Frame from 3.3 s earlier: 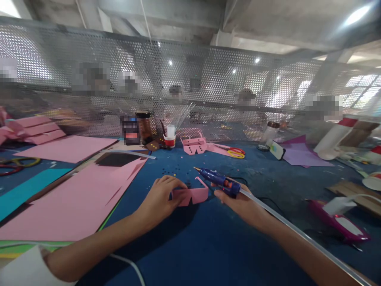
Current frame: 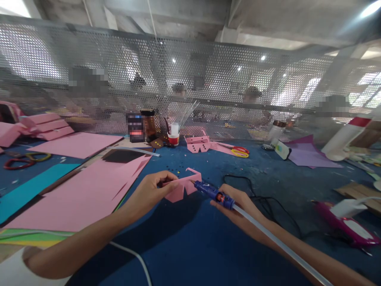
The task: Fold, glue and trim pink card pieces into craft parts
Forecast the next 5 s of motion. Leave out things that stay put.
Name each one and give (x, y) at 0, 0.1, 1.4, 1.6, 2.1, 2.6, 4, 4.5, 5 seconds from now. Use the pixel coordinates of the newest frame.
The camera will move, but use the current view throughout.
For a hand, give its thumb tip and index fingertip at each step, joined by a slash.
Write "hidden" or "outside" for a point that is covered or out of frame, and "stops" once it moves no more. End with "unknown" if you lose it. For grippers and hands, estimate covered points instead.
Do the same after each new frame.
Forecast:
pink card glasses: (183, 185) (183, 185) (172, 170) (162, 169) (155, 164) (156, 165) hidden (169, 181) (174, 189)
blue hot glue gun: (215, 195) (215, 195) (223, 183) (223, 178) (219, 176) (225, 177) (225, 178) (223, 182) (217, 191)
left hand: (180, 181)/(179, 186) (179, 181)/(179, 186) (167, 168)/(166, 174) (159, 167)/(158, 174) (151, 164)/(149, 171) (152, 166)/(151, 171) unknown
right hand: (214, 201)/(223, 205) (214, 202)/(223, 205) (213, 194)/(214, 194) (215, 188)/(215, 188) (215, 187)/(216, 188) (223, 189)/(225, 192) (223, 189)/(226, 191) (216, 196)/(216, 193) (211, 205)/(211, 202)

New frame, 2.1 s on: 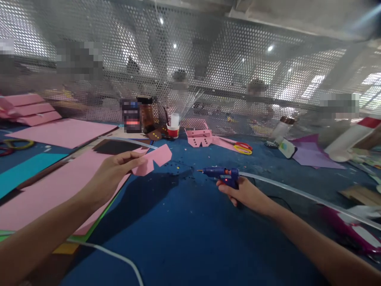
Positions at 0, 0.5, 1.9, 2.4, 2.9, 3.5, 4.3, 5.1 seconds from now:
pink card glasses: (153, 159) (154, 160) hidden (169, 178) (173, 188) (175, 190) (175, 190) (173, 187)
blue hot glue gun: (223, 175) (228, 176) (229, 176) (228, 182) (222, 192) (218, 196) stops
right hand: (218, 186)/(218, 186) (226, 189)/(228, 191) (227, 188)/(229, 190) (221, 198)/(219, 193) (216, 209)/(214, 203) (215, 212)/(218, 207) stops

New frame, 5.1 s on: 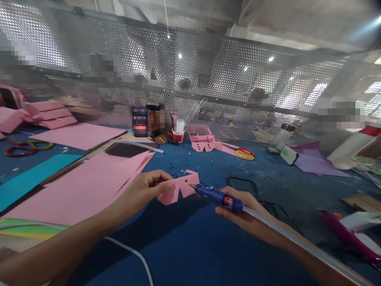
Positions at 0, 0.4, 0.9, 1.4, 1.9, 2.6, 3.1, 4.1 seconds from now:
right hand: (217, 211)/(219, 206) (216, 210)/(221, 207) (216, 209)/(222, 208) (216, 210)/(223, 209) (216, 210)/(223, 210) (216, 210)/(225, 211) (216, 209)/(225, 210) (216, 210)/(222, 207)

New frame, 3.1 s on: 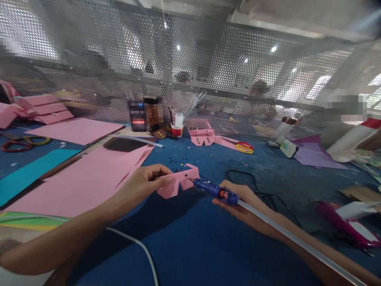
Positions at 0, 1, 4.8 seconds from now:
blue hot glue gun: (217, 191) (217, 192) (232, 170)
right hand: (215, 202)/(224, 202) (215, 202)/(221, 199) (228, 180)/(231, 184)

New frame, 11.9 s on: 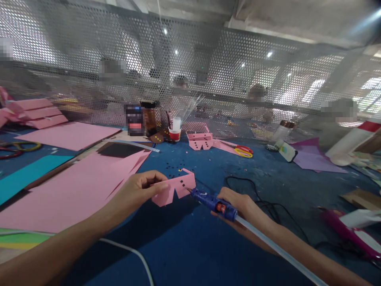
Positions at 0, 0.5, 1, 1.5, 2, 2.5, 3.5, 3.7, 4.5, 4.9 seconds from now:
pink card glasses: (174, 187) (174, 187) (174, 187) (173, 185) (160, 168) (148, 153) (149, 156) (149, 156) (154, 160) (165, 172)
blue hot glue gun: (215, 204) (216, 204) (216, 204) (221, 193) (228, 182) (222, 179) (217, 185) (217, 185) (223, 184) (224, 190)
right hand: (218, 212)/(217, 208) (217, 211)/(217, 208) (218, 212)/(219, 209) (213, 208)/(216, 206) (217, 195)/(215, 194) (218, 190)/(220, 194) (215, 195)/(219, 200) (215, 195)/(218, 198) (216, 194)/(217, 196) (214, 203)/(216, 201)

